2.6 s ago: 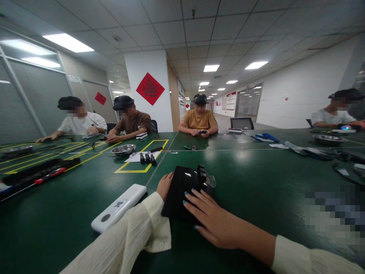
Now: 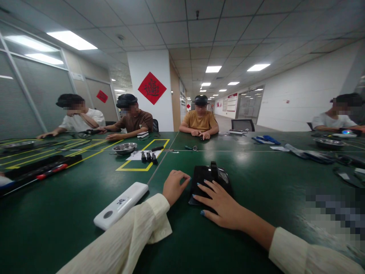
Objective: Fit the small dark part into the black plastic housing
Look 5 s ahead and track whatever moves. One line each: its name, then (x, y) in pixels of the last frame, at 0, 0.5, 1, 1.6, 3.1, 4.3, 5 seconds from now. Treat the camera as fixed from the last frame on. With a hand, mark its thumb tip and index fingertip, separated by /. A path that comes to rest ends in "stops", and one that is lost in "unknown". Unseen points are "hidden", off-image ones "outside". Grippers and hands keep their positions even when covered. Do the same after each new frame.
black plastic housing panel: (206, 183) (210, 181) (220, 183) (244, 180) (290, 171) (286, 169) (286, 169)
small dark hinge part with metal plate: (218, 173) (219, 173) (224, 172) (242, 167) (290, 161) (295, 158) (292, 155)
left hand: (189, 179)/(190, 181) (187, 179)/(189, 179) (186, 180)/(188, 180) (189, 180)/(193, 179) (192, 186)/(194, 186) (192, 187)/(193, 188) (194, 188)/(194, 188)
right hand: (204, 214)/(194, 198) (199, 208)/(187, 196) (199, 207)/(195, 201) (223, 184)/(220, 176) (272, 171)/(269, 168) (286, 162)/(290, 157) unknown

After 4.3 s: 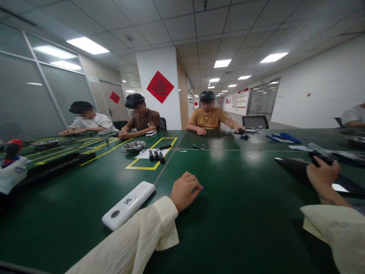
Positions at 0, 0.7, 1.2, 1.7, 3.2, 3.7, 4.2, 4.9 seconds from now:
black plastic housing panel: (311, 172) (311, 172) (311, 172) (311, 172) (320, 173) (318, 173) (314, 172) (266, 157)
small dark hinge part with metal plate: (322, 160) (319, 156) (317, 153) (217, 161) (192, 195) stops
left hand: (200, 189)/(201, 190) (202, 190)/(201, 190) (199, 185)/(201, 185) (190, 175)/(195, 175) (193, 176)/(194, 177) (193, 177)/(194, 177) (193, 176)/(193, 177) (192, 174)/(191, 177)

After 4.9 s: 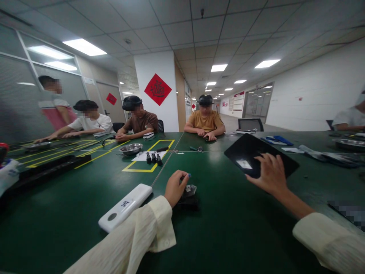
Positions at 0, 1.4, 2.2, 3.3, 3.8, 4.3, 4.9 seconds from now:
black plastic housing panel: (259, 158) (227, 193) stops
small dark hinge part with metal plate: (189, 197) (189, 197) (189, 197) (189, 197) (189, 197) (187, 196) (204, 184)
right hand: (248, 173)/(256, 158) (260, 169)/(262, 159) (296, 174)/(298, 182) (210, 210)/(199, 207) (200, 218)/(193, 199) (192, 213)/(185, 202) (211, 178)/(206, 174)

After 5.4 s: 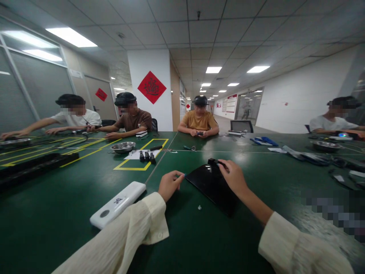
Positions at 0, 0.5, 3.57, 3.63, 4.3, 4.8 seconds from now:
black plastic housing panel: (213, 187) (212, 188) hidden (204, 183) (201, 187) (201, 187)

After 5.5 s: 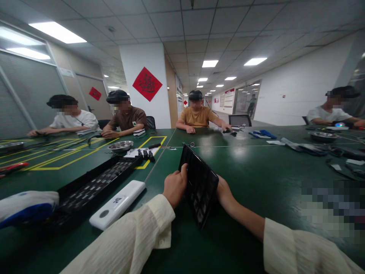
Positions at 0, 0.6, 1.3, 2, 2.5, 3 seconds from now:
right hand: (210, 177)/(206, 179) (209, 178)/(203, 174) (208, 179)/(203, 174) (208, 179)/(203, 175) (209, 180)/(208, 170) (209, 180)/(208, 172)

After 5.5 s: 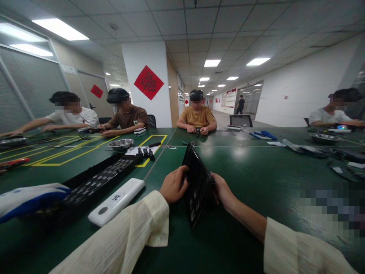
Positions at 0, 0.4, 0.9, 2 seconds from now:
left hand: (186, 179)/(189, 170) (187, 181)/(190, 172) (188, 177)/(190, 172) (189, 178)/(185, 187)

